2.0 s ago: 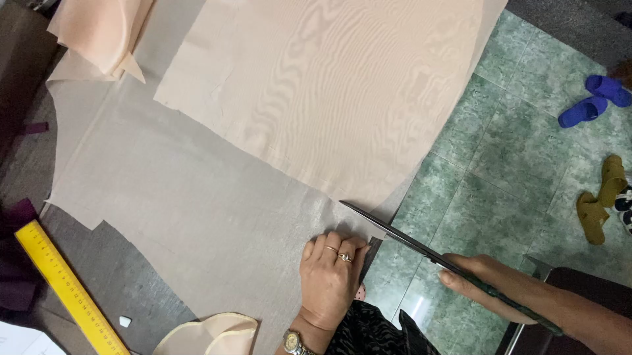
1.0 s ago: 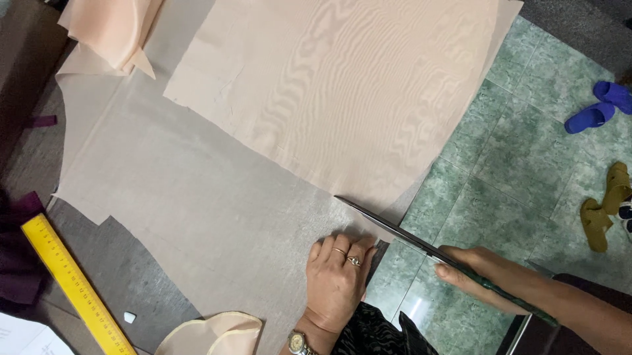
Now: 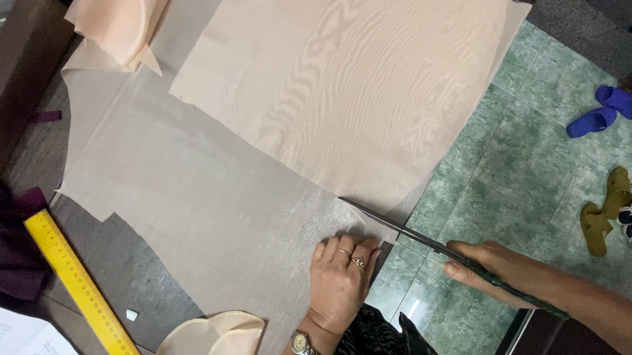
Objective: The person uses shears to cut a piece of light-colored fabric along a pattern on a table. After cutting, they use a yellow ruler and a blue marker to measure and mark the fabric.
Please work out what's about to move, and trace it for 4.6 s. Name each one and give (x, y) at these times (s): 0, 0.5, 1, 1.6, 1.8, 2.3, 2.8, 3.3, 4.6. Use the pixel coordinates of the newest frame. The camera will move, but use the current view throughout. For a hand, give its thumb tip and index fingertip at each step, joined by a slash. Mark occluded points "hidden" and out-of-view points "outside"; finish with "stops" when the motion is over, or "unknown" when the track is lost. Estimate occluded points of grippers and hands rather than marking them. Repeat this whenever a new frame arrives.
green-handled shears: (441, 249) (433, 244) (425, 253) (427, 256) (430, 253) (425, 249) (427, 241) (424, 241) (417, 239)
left hand: (380, 247)/(376, 240) (379, 246)/(375, 240) (379, 247)/(367, 250) (338, 243)/(336, 226) (333, 240)/(333, 223) (330, 240)/(333, 219) (335, 234)/(336, 215) (335, 235)/(336, 216) (333, 240)/(335, 220)
right hand: (444, 268)/(453, 277) (432, 260)/(447, 271) (423, 269)/(420, 282) (431, 272)/(420, 279) (468, 280)/(448, 250) (435, 267)/(431, 254) (433, 264)/(447, 272) (430, 255)/(438, 273) (419, 253)/(429, 266)

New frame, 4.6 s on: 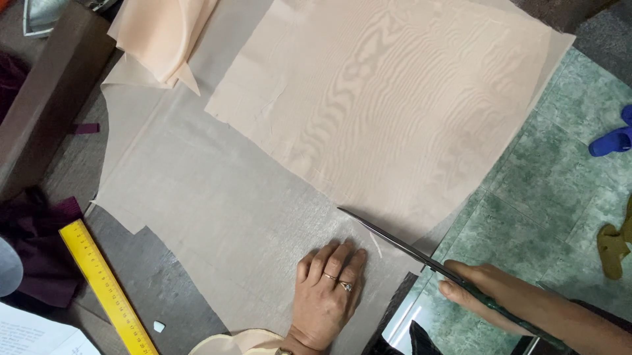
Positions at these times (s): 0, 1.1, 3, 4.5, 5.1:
green-handled shears: (440, 268) (438, 274) (417, 262) (405, 239) (405, 244)
right hand: (444, 284)/(452, 297) (432, 290)/(442, 302) (408, 275)/(396, 271) (399, 255)/(404, 265) (395, 256)/(409, 267)

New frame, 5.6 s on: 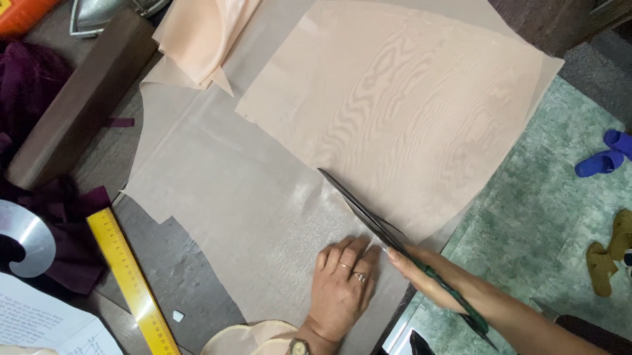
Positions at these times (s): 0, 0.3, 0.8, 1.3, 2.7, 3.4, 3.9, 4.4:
green-handled shears: (397, 247) (394, 251) (391, 256) (384, 251) (396, 214) (394, 178) (393, 181) (390, 187)
left hand: (374, 263)/(375, 245) (308, 224)/(305, 205) (295, 216)/(297, 201) stops
right hand: (386, 255)/(395, 277) (381, 253)/(365, 246) (377, 258)/(376, 267) (369, 252)/(373, 276) (393, 221)/(416, 249) (393, 183)/(424, 201) (389, 187)/(429, 200) (382, 198)/(406, 208)

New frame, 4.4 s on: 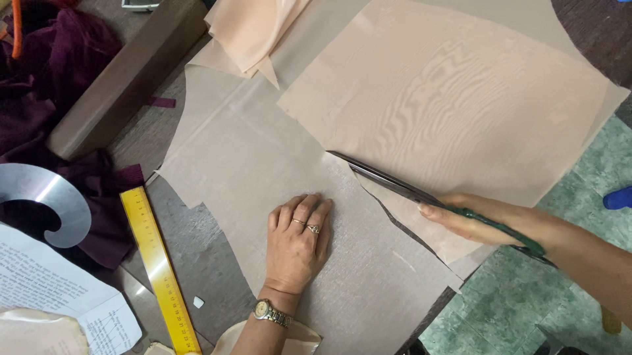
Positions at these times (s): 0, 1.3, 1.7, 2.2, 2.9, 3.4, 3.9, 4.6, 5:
green-handled shears: (430, 200) (358, 235) (350, 236) (344, 237) (339, 229) stops
right hand: (419, 211)/(443, 224) (354, 231)/(354, 272) (342, 233)/(347, 275) (338, 235)/(340, 275) (333, 220)/(331, 261) (335, 221)/(335, 260) (333, 221)/(327, 257) (332, 219)/(329, 258) (332, 218)/(333, 259)

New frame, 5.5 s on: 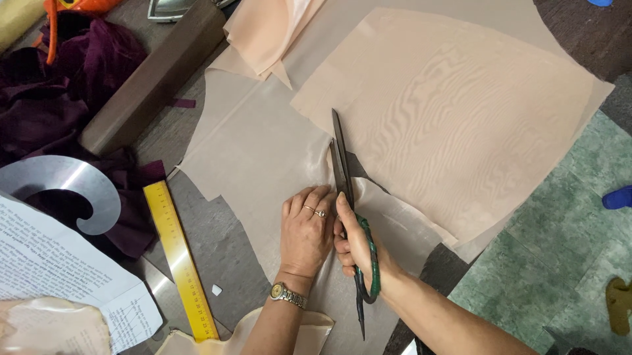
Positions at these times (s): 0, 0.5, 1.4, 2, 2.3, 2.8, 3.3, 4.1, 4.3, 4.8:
green-handled shears: (348, 202) (347, 201) (364, 204) (499, 209) (491, 216) (529, 186) (547, 121) outside outside outside
large sheer beige fabric: (281, 169) (281, 169) (281, 169) (281, 169) (281, 169) (295, 169) (282, 150) outside stops
small fabric scrap: hidden hidden hidden (357, 156) (351, 157) hidden hidden (479, 96) (517, 38) outside
left hand: (335, 210)/(336, 192) (333, 212)/(336, 193) (333, 207)/(338, 193) (369, 199)/(362, 178) (356, 164)/(343, 167) (403, 234)/(398, 226) (338, 231)/(333, 231) (512, 76)/(505, 86) (566, 6)/(551, 13) (623, 60)/(626, 45)
right hand: (341, 191)/(342, 233) (342, 191)/(341, 231) (360, 196)/(358, 236) (504, 220)/(500, 251) (497, 223)/(492, 256) (532, 195)/(534, 225) (553, 129)/(566, 152) outside unknown

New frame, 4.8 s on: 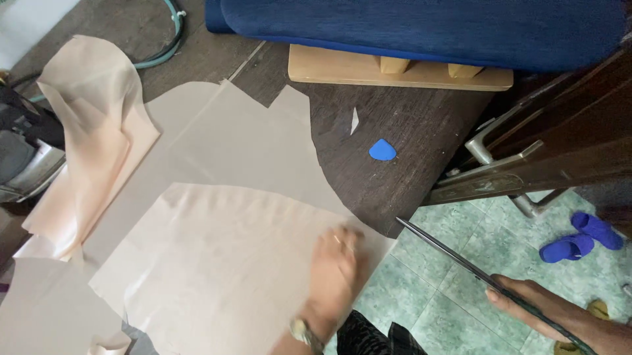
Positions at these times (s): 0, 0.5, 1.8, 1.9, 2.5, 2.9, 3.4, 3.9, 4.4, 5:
green-handled shears: (484, 278) (481, 262) (445, 256) (443, 255) (435, 253) (418, 248) (411, 243) (401, 241) (381, 236) (365, 228)
left hand: (362, 248)/(360, 236) (375, 255)/(366, 261) (294, 263)/(271, 236) (295, 262)/(271, 235) (295, 264)/(271, 236) stops
right hand: (487, 296)/(487, 307) (493, 282)/(494, 289) (460, 275)/(448, 253) (451, 271)/(461, 282) (437, 266)/(428, 262) (417, 262)/(436, 272) (414, 256)/(404, 244) (398, 252)/(420, 259) (378, 247)/(394, 255) (363, 238)/(378, 247)

